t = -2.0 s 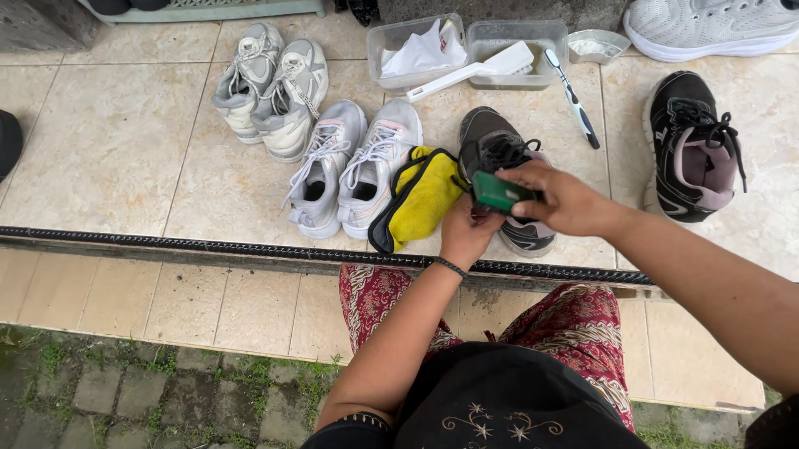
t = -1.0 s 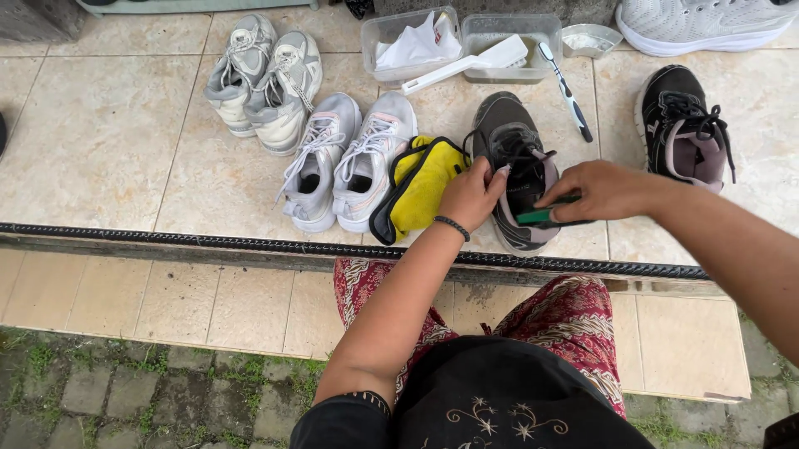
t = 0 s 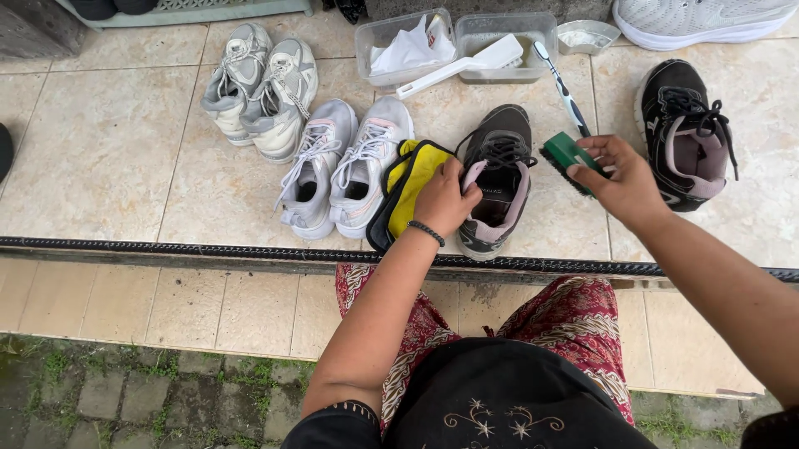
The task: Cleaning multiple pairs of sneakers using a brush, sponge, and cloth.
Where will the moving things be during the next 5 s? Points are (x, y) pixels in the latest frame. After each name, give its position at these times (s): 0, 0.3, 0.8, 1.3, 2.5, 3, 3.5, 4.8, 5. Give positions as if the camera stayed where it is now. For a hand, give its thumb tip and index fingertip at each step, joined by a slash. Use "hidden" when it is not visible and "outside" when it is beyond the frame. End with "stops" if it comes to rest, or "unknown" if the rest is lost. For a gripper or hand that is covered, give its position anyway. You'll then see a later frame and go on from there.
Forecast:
green shoe brush: (573, 161) (532, 150) (544, 112) (505, 144) (549, 108) (557, 166) (563, 160) stops
left hand: (472, 185)/(460, 175) (470, 183)/(467, 169) (470, 187)/(471, 166) (472, 188)/(474, 171) (468, 185)/(461, 172) (445, 129)/(437, 140) (449, 130)/(447, 135) (463, 178)/(454, 163) (464, 176)/(454, 163)
right hand: (573, 168)/(580, 147) (537, 164)/(534, 141) (539, 135)/(536, 111) (515, 149)/(505, 129) (549, 128)/(555, 98) (534, 179)/(537, 149) (534, 165)/(534, 161) (528, 191)/(540, 162) (527, 190)/(540, 166)

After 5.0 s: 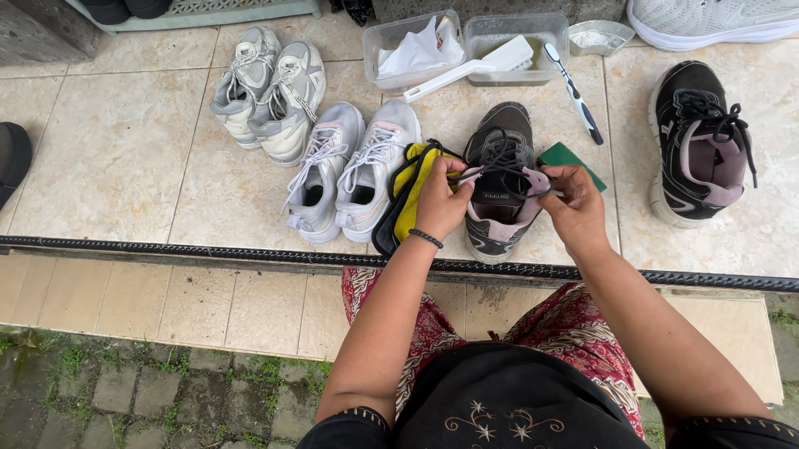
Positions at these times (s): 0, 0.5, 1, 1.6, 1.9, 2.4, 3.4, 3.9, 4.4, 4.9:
green shoe brush: (572, 167) (572, 167) (572, 167) (572, 167) (563, 168) (570, 143) (535, 130) (511, 135) (547, 110) (533, 125)
black sneaker with pink lining: (501, 182) (503, 181) (503, 180) (494, 166) (496, 171) stops
left hand: (471, 181)/(461, 169) (463, 141)/(470, 130) (466, 147)/(466, 138) (493, 178)/(493, 175) (488, 184)/(494, 172) (499, 197)/(469, 159) (494, 200)/(470, 159) (491, 201)/(466, 159) (495, 198)/(468, 161) (501, 204)/(475, 160)
right hand: (535, 196)/(549, 171) (526, 194)/(544, 172) (525, 193)/(544, 173) (526, 211)/(525, 183) (556, 189)/(574, 157) (558, 157)/(582, 131) (533, 164)/(544, 123) (510, 163)/(519, 119) (534, 132)/(559, 98) (528, 158)/(534, 116)

